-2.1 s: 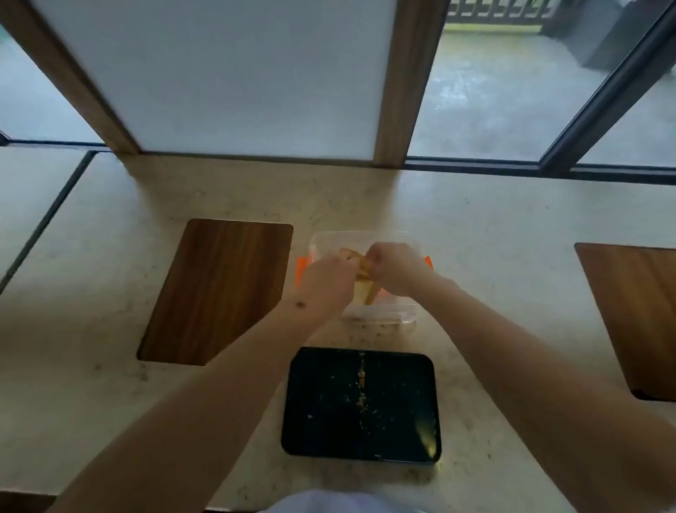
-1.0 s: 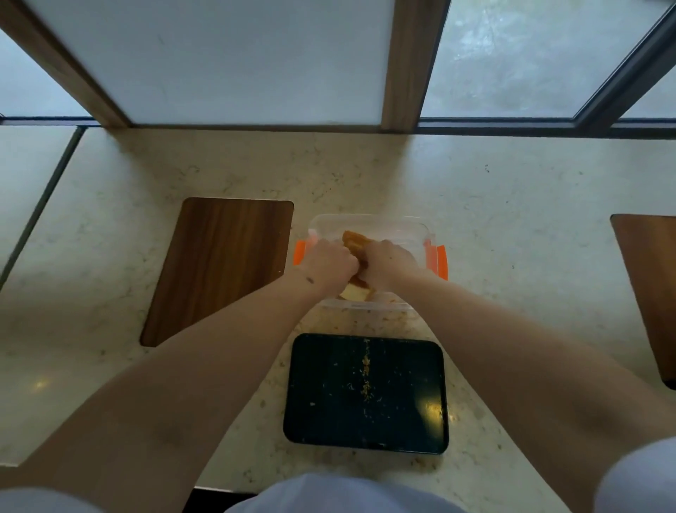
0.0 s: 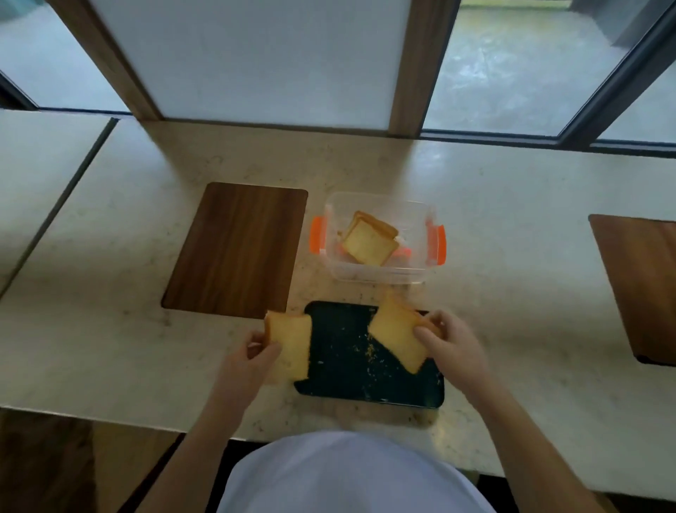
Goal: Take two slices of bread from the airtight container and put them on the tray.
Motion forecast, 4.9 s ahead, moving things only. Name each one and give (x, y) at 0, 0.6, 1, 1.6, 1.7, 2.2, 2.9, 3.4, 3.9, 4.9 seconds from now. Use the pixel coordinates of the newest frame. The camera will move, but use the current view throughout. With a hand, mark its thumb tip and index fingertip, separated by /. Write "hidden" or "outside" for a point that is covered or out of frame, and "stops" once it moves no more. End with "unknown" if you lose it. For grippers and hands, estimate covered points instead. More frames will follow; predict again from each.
pale bread slice: (401, 331) (348, 332) (332, 325) stops
pale bread slice: (287, 346) (294, 360) (290, 355) (289, 351) (287, 352) (320, 359) (338, 360) (331, 368) stops
left hand: (281, 343)/(276, 339) (283, 361)/(279, 353) (278, 353)/(273, 347) (277, 347)/(271, 342) (275, 348)/(270, 343) (308, 356)/(307, 347) (309, 347)/(305, 340) (305, 342)/(306, 341) (311, 353)/(306, 353) (331, 350)/(326, 338)
right hand: (413, 328)/(415, 330) (358, 326)/(359, 325) (342, 320)/(352, 315) (344, 327)/(359, 311) (343, 326)/(358, 309) (340, 341)/(351, 310) (355, 355)/(359, 350) (352, 366)/(359, 357) (348, 369)/(353, 363) (350, 349)/(351, 345)

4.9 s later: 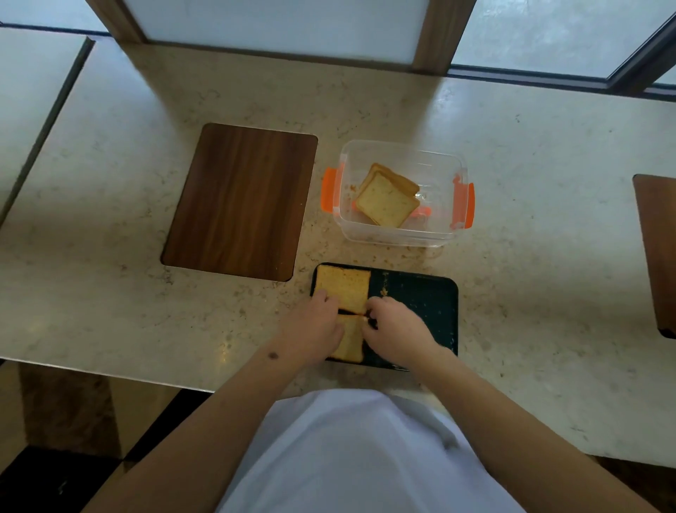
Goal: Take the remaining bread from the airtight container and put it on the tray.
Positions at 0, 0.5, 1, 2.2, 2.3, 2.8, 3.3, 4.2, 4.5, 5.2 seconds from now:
pale bread slice: (393, 180) (403, 181) (388, 178) (421, 299) (418, 312) (436, 305) (429, 312) (431, 298) stops
bread heel slice with one brown side: (386, 201) (398, 201) (399, 216) (386, 287) (366, 300) (339, 309) (346, 309) (382, 320) (415, 320) (428, 345)
left hand: (342, 317)/(337, 303) (398, 170)/(398, 168) (394, 189)/(396, 190) (389, 301)/(395, 281) (368, 303)/(359, 279) (340, 311)/(326, 293) (346, 311)/(328, 288) (379, 319)/(381, 300) (407, 307)/(402, 293) (407, 323)/(398, 318)
right hand: (362, 317)/(363, 311) (409, 183)/(411, 185) (396, 186)/(401, 203) (425, 307)/(420, 302) (426, 325)/(423, 317) (421, 313)/(419, 309) (414, 326)/(415, 335) (398, 317)/(406, 299) (432, 316)/(431, 307) (443, 336)/(453, 333)

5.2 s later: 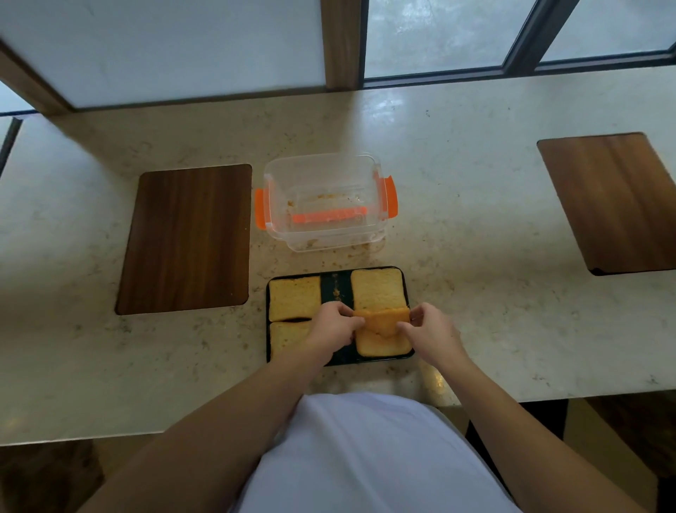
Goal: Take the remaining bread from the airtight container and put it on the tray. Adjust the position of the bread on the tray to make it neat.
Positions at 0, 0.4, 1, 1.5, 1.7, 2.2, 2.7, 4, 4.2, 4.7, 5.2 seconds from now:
pale bread slice: (290, 340) (290, 340) (290, 340) (290, 340) (290, 340) (290, 340) (290, 340) (304, 350) (303, 349) (296, 344) (296, 344)
left hand: (362, 316)/(354, 313) (359, 313)/(352, 316) (359, 313)/(349, 318) (300, 306)/(302, 309) (274, 315)/(271, 305) (276, 321)/(276, 317) (286, 312)/(278, 315) (291, 336)/(284, 348) (286, 327)/(278, 336) (292, 311)/(284, 315) (288, 310)/(277, 299)
right hand: (397, 319)/(407, 315) (400, 315)/(405, 311) (406, 317)/(408, 310) (359, 310)/(359, 296) (332, 315)/(336, 295) (318, 323)/(326, 303) (326, 317)/(336, 302) (333, 344)/(337, 341) (332, 325)/(342, 309) (326, 315)/(336, 301) (317, 315)/(322, 307)

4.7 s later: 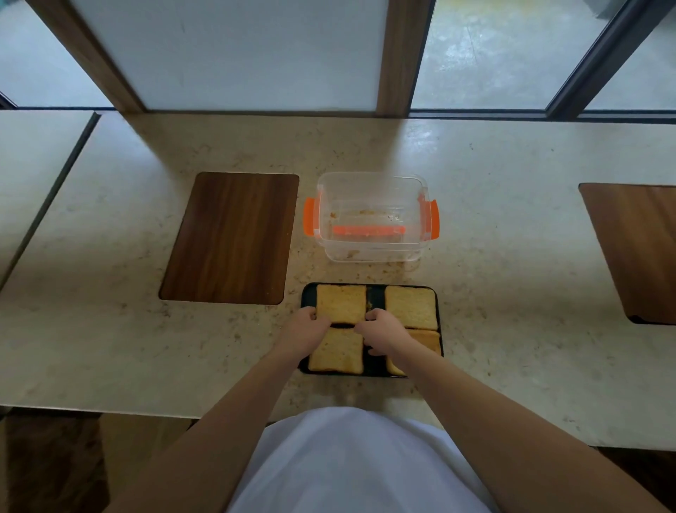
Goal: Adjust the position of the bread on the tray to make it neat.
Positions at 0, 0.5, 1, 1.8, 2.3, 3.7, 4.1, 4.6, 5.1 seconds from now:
pale bread slice: (412, 307) (412, 307) (412, 307) (412, 307) (411, 305) (396, 305) stops
bread heel slice with one brown side: (417, 348) (417, 348) (417, 348) (417, 348) (417, 348) (417, 348) (415, 349) (404, 350) (398, 351)
left hand: (327, 316)/(320, 319) (323, 315)/(311, 304) (329, 317)/(319, 308) (382, 308)/(372, 288) (400, 305)/(383, 289) (396, 321)/(389, 311) (404, 341)/(392, 326) (393, 338)/(388, 331) (384, 321)/(373, 313)
right hand: (358, 325)/(367, 313) (349, 324)/(354, 317) (353, 325)/(364, 314) (418, 310)/(429, 296) (421, 314)/(436, 307) (427, 323)/(438, 311) (425, 351)/(431, 344) (412, 349)/(418, 343) (418, 333)/(424, 324)

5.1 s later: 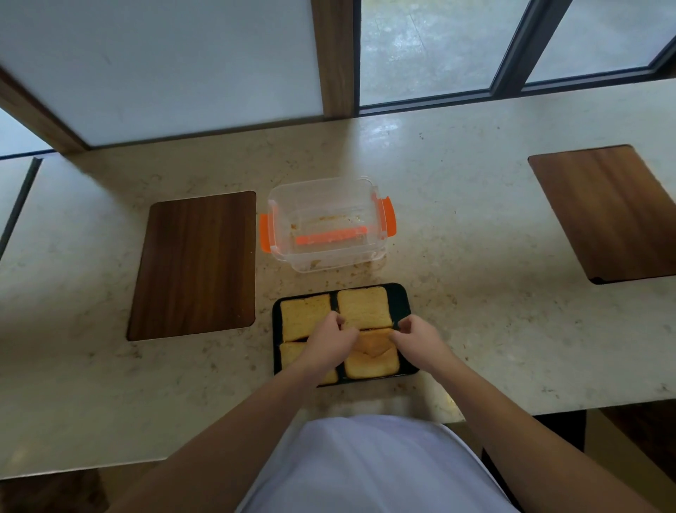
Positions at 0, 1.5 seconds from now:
left hand: (354, 326)/(345, 319) (369, 315)/(369, 318)

